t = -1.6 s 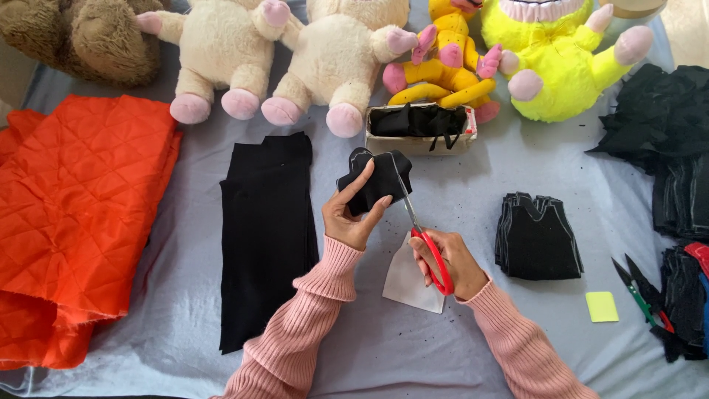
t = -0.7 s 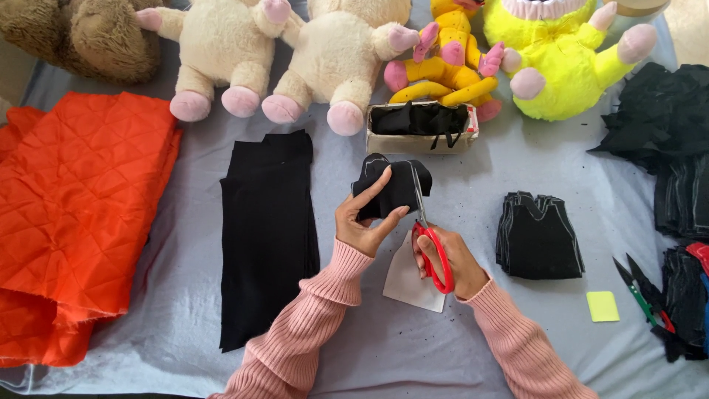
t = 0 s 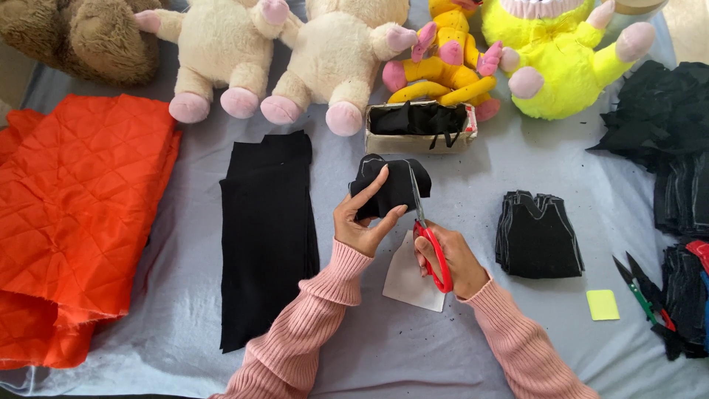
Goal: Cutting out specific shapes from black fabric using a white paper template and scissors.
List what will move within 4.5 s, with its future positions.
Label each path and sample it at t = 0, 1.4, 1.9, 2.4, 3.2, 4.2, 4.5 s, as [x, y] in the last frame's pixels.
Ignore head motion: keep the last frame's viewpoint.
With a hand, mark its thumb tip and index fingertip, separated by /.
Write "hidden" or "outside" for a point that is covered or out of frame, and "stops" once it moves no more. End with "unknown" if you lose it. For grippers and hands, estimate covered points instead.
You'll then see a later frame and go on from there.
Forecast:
small black fabric piece with chalk outline: [390, 185] [387, 184] [386, 185] [387, 184] [378, 197] [374, 189] [374, 190]
left hand: [401, 211]/[383, 173] [402, 211]/[381, 171] [404, 211]/[383, 172] [392, 199]/[386, 180] [388, 195]/[381, 174] [388, 197]/[371, 169] [396, 202]/[373, 169]

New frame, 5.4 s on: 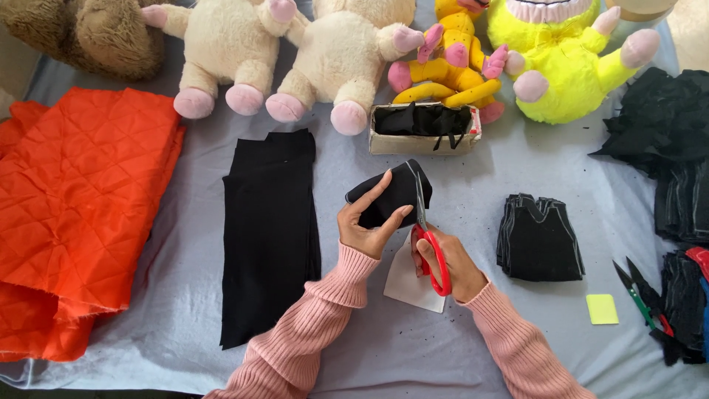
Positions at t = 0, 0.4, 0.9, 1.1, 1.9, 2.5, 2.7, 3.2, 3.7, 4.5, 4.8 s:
left hand: [411, 210]/[390, 174] [413, 212]/[392, 175] [413, 212]/[390, 175] [412, 211]/[390, 175] [413, 211]/[390, 174] [409, 208]/[387, 172] [401, 204]/[382, 171] [400, 203]/[385, 170] [393, 203]/[390, 175] [398, 213]/[396, 177] [402, 215]/[397, 179]

